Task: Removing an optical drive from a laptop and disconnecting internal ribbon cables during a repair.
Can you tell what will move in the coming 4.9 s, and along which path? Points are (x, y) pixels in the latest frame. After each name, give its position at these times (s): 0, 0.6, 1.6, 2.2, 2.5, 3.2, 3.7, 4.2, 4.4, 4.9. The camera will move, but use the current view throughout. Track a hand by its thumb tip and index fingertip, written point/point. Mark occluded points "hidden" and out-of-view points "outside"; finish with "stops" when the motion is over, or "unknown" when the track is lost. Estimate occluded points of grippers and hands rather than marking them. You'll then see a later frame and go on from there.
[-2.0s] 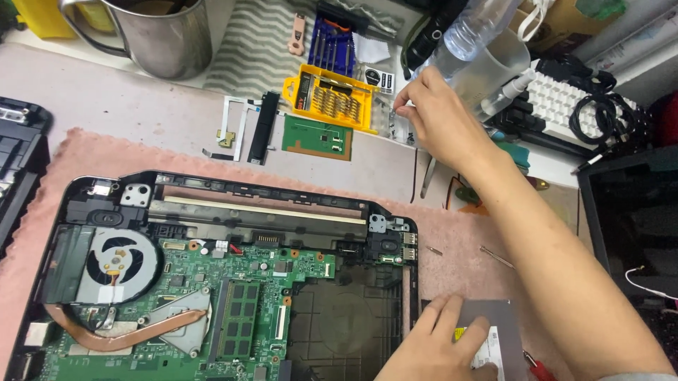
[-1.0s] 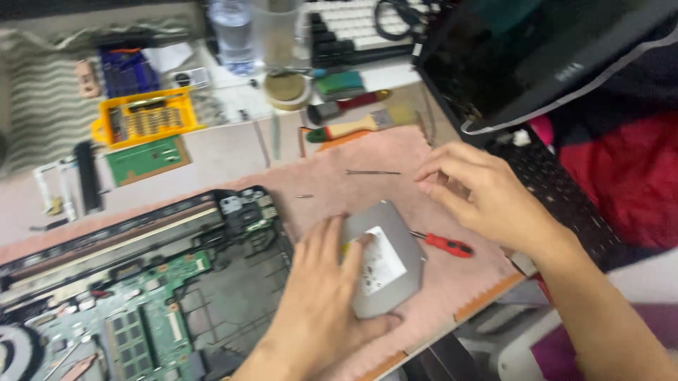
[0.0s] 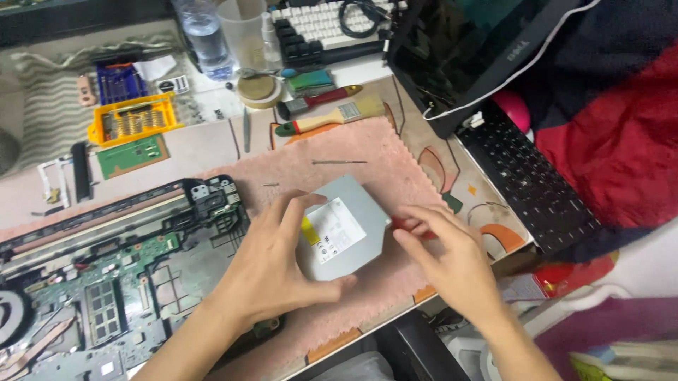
silver optical drive: (339, 226) (338, 226) (355, 220) (354, 220) (355, 219) (369, 217) (366, 241) (374, 188) (371, 191) (413, 175)
left hand: (349, 286)/(324, 199) (329, 246)/(322, 202) (378, 286)/(335, 199) (373, 284)/(339, 198) (370, 284)/(339, 198) (382, 280)/(352, 194) (335, 319)/(372, 207) (334, 185)/(324, 135) (339, 167)/(332, 138) (308, 84)/(302, 76)
right hand: (398, 236)/(395, 212) (390, 212)/(338, 200) (411, 223)/(351, 199) (404, 232)/(354, 203) (410, 231)/(351, 203) (427, 225)/(369, 201) (421, 212)/(379, 200) (412, 193)/(424, 182) (401, 189)/(394, 162) (445, 167)/(435, 153)

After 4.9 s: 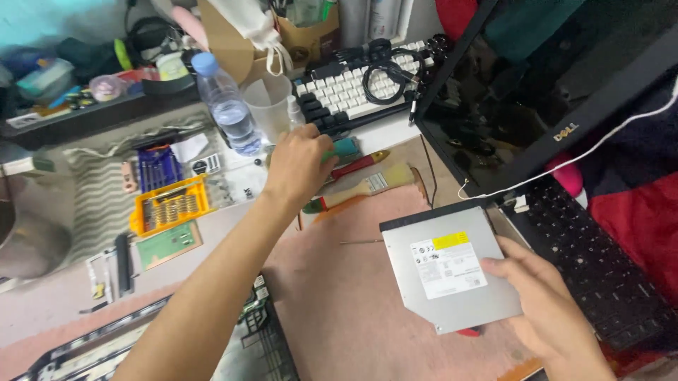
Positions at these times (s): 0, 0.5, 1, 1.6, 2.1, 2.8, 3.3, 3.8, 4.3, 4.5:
silver optical drive: (449, 268) (426, 264) (392, 287) (373, 315) stops
grey and blue toothbrush: hidden hidden hidden hidden (267, 265) (246, 261) (244, 258) (249, 251) (279, 220) (278, 217)
green and blue sponge pad: (345, 149) (345, 149) (345, 149) (345, 149) (345, 149) (324, 155) (322, 152) (319, 154) stops
left hand: (332, 158)/(326, 151) (295, 148)/(307, 149) (273, 174)/(281, 155) (288, 209)/(285, 209) (288, 207)/(278, 202) (265, 196)/(263, 202) (260, 195)/(260, 207) (261, 195)/(254, 191) (303, 175)/(274, 152) (300, 176)/(272, 150)
right hand: (485, 262)/(472, 239) (455, 253)/(447, 228) (417, 277)/(409, 248) (346, 177)/(336, 173) (343, 182)/(341, 178) (327, 153)/(318, 149) (341, 155)/(324, 156) (323, 162)/(316, 151) (325, 166)/(320, 152) (332, 169)/(321, 154)

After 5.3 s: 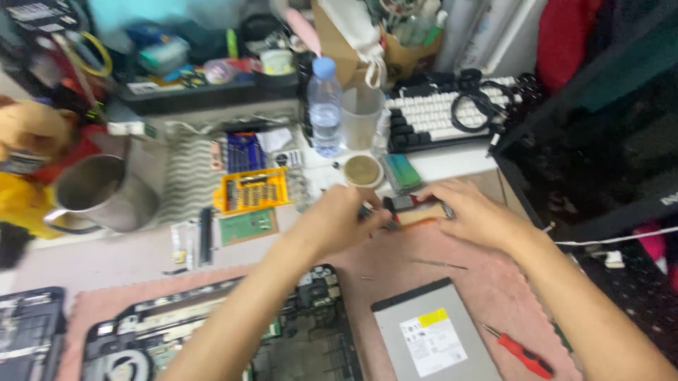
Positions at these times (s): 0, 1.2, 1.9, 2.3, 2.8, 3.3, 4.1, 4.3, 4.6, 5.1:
silver optical drive: (434, 337) (434, 337) (434, 337) (434, 337) (434, 337) (446, 345) (446, 292) (471, 248) (468, 181) (453, 173)
grey and blue toothbrush: (369, 214) (335, 245) (334, 245) (436, 222) (462, 255) (484, 301) stops
dark red-handled paintbrush: (408, 200) (375, 229) (367, 217) (374, 215) (383, 213) stops
wooden paintbrush with green tip: (422, 215) (376, 219) (383, 230) (399, 224) stops
left hand: (385, 215)/(378, 210) (348, 252)/(345, 251) (336, 255)/(346, 246) (405, 227)/(415, 210) (340, 200)/(332, 211) outside/(432, 320) (454, 379)/(440, 284) (483, 319)/(470, 227) (458, 285)/(445, 224) (400, 248)/(402, 233)
right hand: (434, 220)/(417, 201) (405, 225)/(385, 221) (382, 219)/(371, 216) (446, 249)/(445, 228) (493, 281)/(486, 262) (507, 337)/(510, 324) (514, 346)/(507, 303) (522, 285)/(514, 251) (510, 198)/(516, 188) (487, 190)/(499, 182)

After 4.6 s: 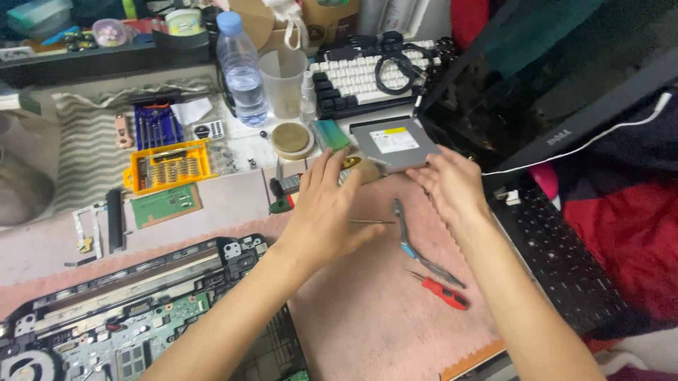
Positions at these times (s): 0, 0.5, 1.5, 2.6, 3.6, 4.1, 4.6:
silver optical drive: (394, 142) (381, 137) stops
left hand: (381, 236)/(365, 179) (330, 210)/(331, 195) (297, 197)/(303, 186) outside outside outside outside
right hand: (428, 153)/(436, 145) (411, 149)/(423, 142) (366, 179)/(362, 161) (273, 315)/(270, 277) outside outside outside

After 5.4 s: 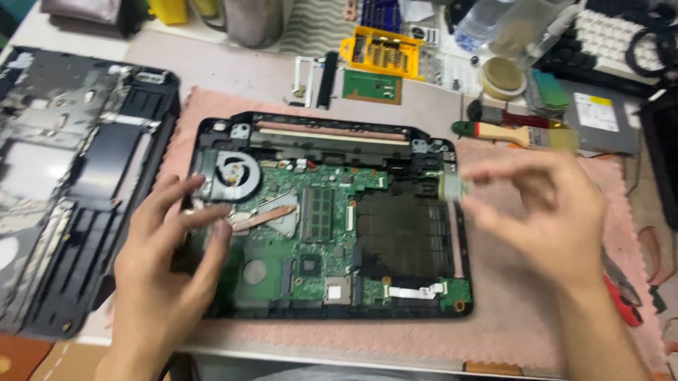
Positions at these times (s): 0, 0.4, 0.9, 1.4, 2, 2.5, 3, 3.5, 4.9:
small wireless card: (452, 187) (416, 89) stops
white ribbon cable: (414, 292) (414, 292) (414, 292) (414, 292) (402, 288) (400, 283) (398, 278) (446, 272) (429, 284)
left hand: (221, 227)/(224, 214) (349, 251)/(348, 245) (354, 241)/(354, 245) (357, 251)/(363, 245) (402, 359)/(391, 301) (399, 340)/(395, 303) (398, 339)/(394, 309) (398, 329)/(401, 298) (454, 290)/(444, 275)
right hand: (470, 202)/(493, 172) (422, 96)/(419, 81) (419, 101)/(414, 90) (452, 195)/(446, 192) (410, 303)/(410, 287) (408, 305)/(427, 302) (418, 303)/(429, 297) (468, 279)/(461, 272) (453, 323)/(450, 278)

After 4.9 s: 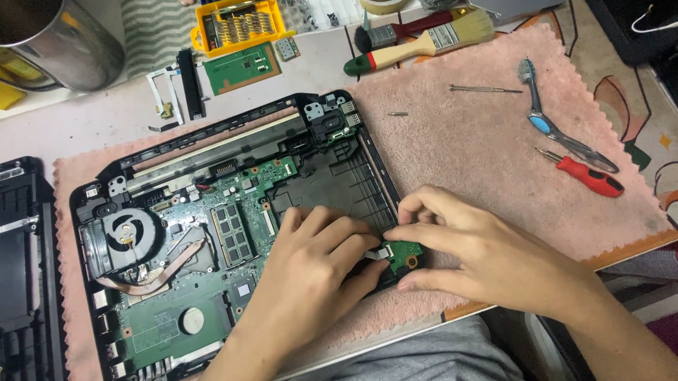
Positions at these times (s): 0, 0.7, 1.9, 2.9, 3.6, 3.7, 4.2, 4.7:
white ribbon cable: (376, 254) (378, 256) (266, 205) (243, 207) (233, 209) (228, 204) (254, 206) (263, 211)
small green circuit board: (404, 255) (404, 256) (316, 256) (299, 242) (285, 231) (291, 223) (336, 45) (299, 69)
left hand: (388, 257)/(372, 246) (387, 263)/(372, 253) (290, 278)/(309, 255) (256, 247)/(275, 247) (249, 227)/(257, 228) (245, 219)/(252, 220) (270, 219)/(278, 226) (283, 226)/(285, 232)
right hand: (403, 289)/(388, 242) (393, 293)/(391, 245) (296, 276)/(306, 262) (295, 260)/(292, 236) (270, 257)/(266, 229) (272, 251)/(271, 219) (329, 68)/(308, 29) (293, 89)/(281, 59)

